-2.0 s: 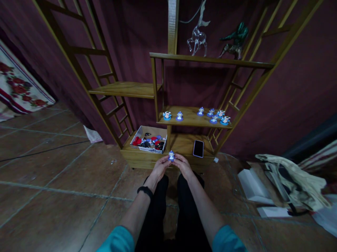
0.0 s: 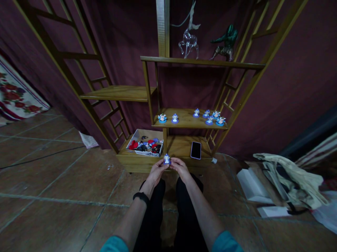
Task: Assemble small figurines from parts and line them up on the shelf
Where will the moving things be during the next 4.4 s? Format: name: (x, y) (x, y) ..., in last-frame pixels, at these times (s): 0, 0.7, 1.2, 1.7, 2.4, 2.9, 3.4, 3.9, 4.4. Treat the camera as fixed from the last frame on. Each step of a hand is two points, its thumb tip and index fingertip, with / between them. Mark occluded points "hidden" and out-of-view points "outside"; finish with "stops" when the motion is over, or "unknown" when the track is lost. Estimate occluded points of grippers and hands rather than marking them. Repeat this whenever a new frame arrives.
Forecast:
small purple and white figurine: (166, 160) (167, 160) (168, 162) (169, 163) (169, 164) (170, 165) (183, 148) (188, 118) (185, 119)
right hand: (172, 163)/(171, 159) (172, 162)/(171, 159) (174, 162)/(172, 159) (172, 164)/(172, 160) (171, 166)/(170, 163) (170, 167)/(170, 162) (183, 149)/(185, 146) (186, 119)/(188, 116) (185, 120)/(186, 118)

